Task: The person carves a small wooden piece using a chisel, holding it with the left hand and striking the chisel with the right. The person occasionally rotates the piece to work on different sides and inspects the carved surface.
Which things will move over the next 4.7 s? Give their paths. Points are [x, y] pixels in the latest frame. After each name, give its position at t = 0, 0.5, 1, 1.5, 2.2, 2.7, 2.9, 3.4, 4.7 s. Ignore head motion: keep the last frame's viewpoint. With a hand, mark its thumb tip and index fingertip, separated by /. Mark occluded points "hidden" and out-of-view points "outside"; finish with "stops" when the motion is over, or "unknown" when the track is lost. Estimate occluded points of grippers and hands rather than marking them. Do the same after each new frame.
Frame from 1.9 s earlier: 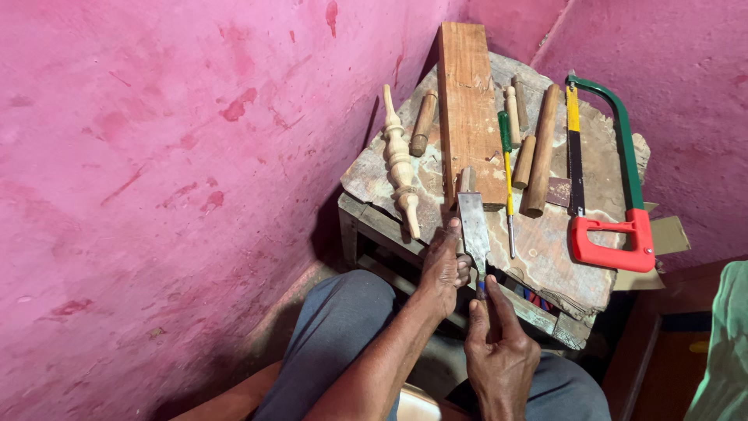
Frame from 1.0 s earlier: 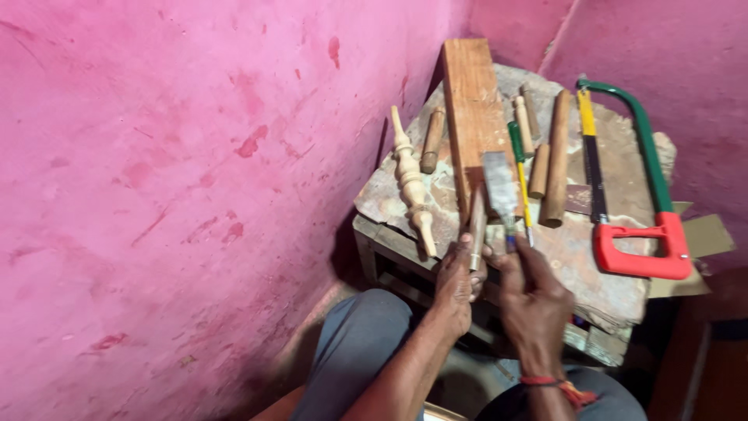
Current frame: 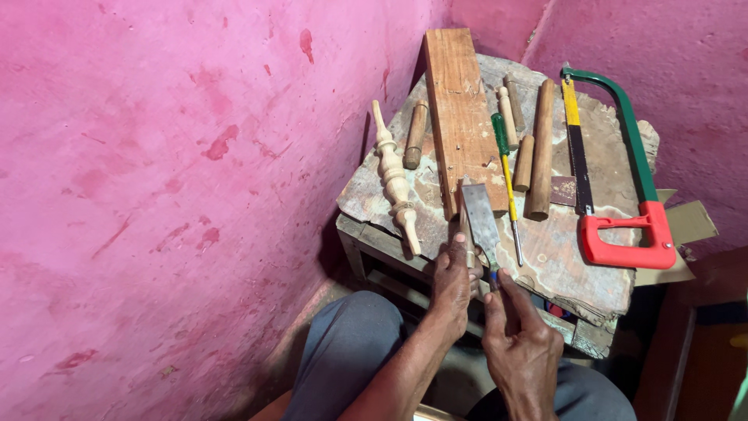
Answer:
flat steel chisel with blue-banded handle: [487, 241] [485, 251] [487, 213] [488, 259] [481, 235] [474, 228] [481, 249] [475, 284] [485, 268]
small pale wooden dowel workpiece: [465, 225] [462, 223] [464, 221] [465, 221] [458, 224] [453, 230] [449, 223] [451, 216] [456, 223]
left hand: [459, 235]/[473, 256] [457, 234]/[468, 254] [456, 237]/[469, 242] [459, 236]/[471, 253] [451, 236]/[465, 241] [441, 235]/[461, 253] [438, 237]/[458, 254] [438, 233]/[450, 233] [442, 231]/[455, 252]
right hand: [494, 301]/[505, 276] [491, 310]/[504, 285] [494, 259]/[506, 241] [492, 319]/[508, 292] [489, 290]/[500, 266] [481, 278]/[495, 258] [488, 307]/[502, 283] [484, 347]/[499, 319] [492, 326]/[504, 299]

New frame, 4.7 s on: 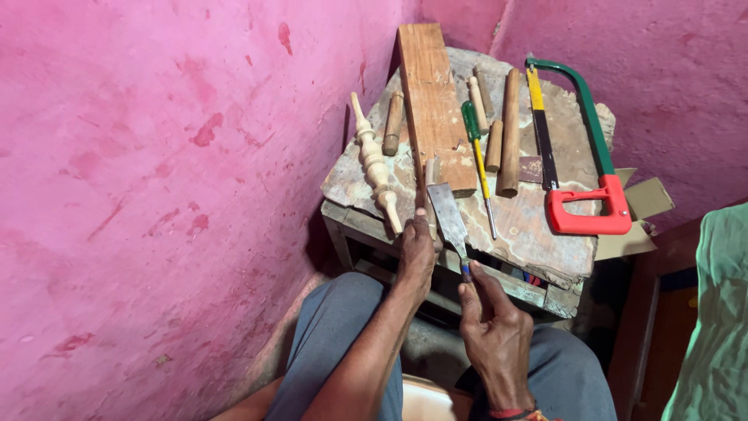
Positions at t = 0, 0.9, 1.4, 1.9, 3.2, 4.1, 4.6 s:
flat steel chisel with blue-banded handle: [457, 236] [460, 230] [459, 226] [459, 218] [467, 254] [463, 228] [462, 219]
left hand: [419, 209]/[432, 230] [426, 211]/[440, 221] [427, 209]/[442, 217] [421, 210]/[443, 226] [425, 212]/[432, 218] [429, 207]/[440, 231] [427, 209]/[449, 231]
right hand: [465, 288]/[476, 264] [467, 283]/[480, 259] [467, 281]/[479, 257] [465, 267]/[475, 244] [475, 310]/[487, 287] [468, 278]/[479, 258] [468, 265]/[479, 242]

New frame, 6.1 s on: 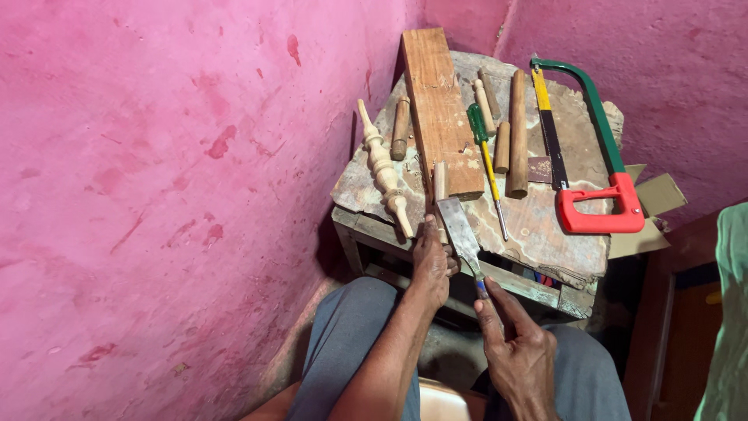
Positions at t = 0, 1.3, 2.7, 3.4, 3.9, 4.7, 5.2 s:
flat steel chisel with blue-banded handle: [469, 251] [472, 261] [468, 250] [466, 215] [467, 247] [473, 235] [471, 228]
right hand: [480, 307]/[494, 282] [483, 313]/[493, 291] [479, 305]/[490, 283] [474, 260]/[486, 245] [477, 299]/[486, 278] [482, 275]/[492, 256] [479, 278]/[488, 257]

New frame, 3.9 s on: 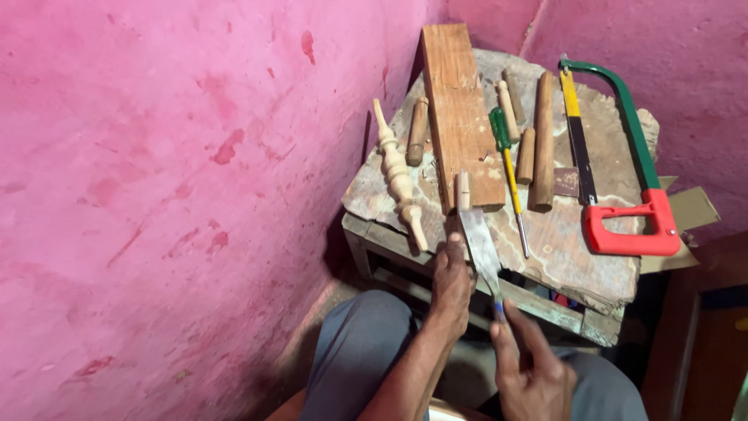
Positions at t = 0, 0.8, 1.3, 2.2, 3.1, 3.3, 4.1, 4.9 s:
flat steel chisel with blue-banded handle: [490, 269] [499, 258] [497, 250] [491, 245] [492, 268] [494, 268] [492, 253] [485, 270]
right hand: [500, 328]/[510, 305] [507, 305]/[519, 282] [503, 307]/[514, 283] [501, 298]/[508, 279] [501, 329]/[515, 303] [501, 328]/[515, 301] [499, 305]/[511, 279] [495, 331]/[508, 306]

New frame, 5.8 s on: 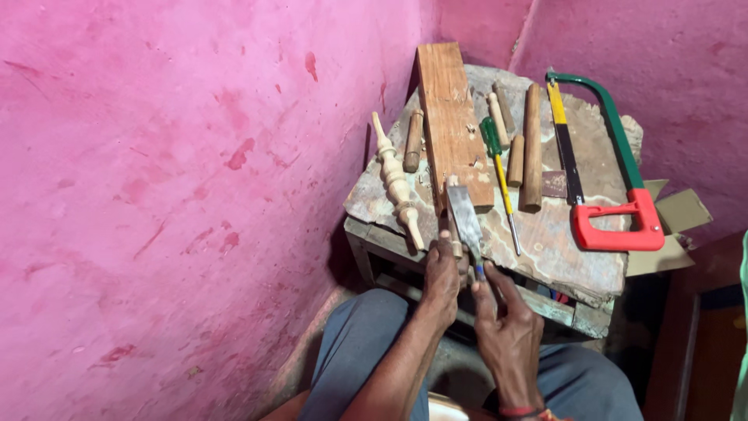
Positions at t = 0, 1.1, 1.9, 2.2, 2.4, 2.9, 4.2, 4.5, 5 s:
flat steel chisel with blue-banded handle: [472, 239] [470, 243] [469, 225] [467, 240] [464, 270] [468, 220] [475, 216] [470, 261] [469, 234]
left hand: [441, 232]/[460, 249] [440, 234]/[463, 253] [444, 229]/[461, 247] [439, 231]/[455, 247] [435, 232]/[450, 233] [443, 233]/[459, 251] [446, 231]/[464, 250] [445, 230]/[459, 244] [444, 229]/[455, 241]
right hand: [481, 289]/[490, 270] [477, 287]/[487, 268] [475, 273]/[488, 257] [476, 292]/[486, 273] [473, 319]/[484, 293] [475, 261]/[486, 246] [483, 260]/[490, 239] [480, 314]/[493, 290] [478, 282]/[488, 262]

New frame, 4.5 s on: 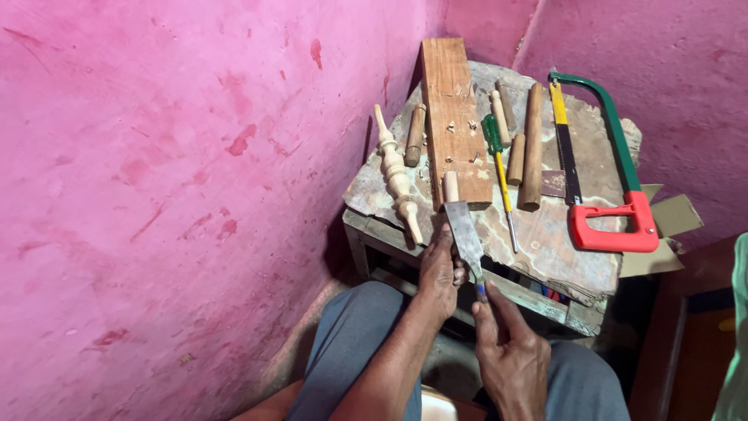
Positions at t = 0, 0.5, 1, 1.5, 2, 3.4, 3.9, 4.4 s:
flat steel chisel with blue-banded handle: [472, 255] [472, 229] [472, 258] [477, 211] [472, 246] [475, 226] [475, 234] [472, 249]
right hand: [480, 308]/[494, 285] [478, 277]/[489, 258] [479, 307]/[492, 283] [484, 254]/[494, 237] [479, 298]/[491, 277] [481, 269]/[491, 252] [481, 279]/[491, 259] [478, 296]/[491, 273]

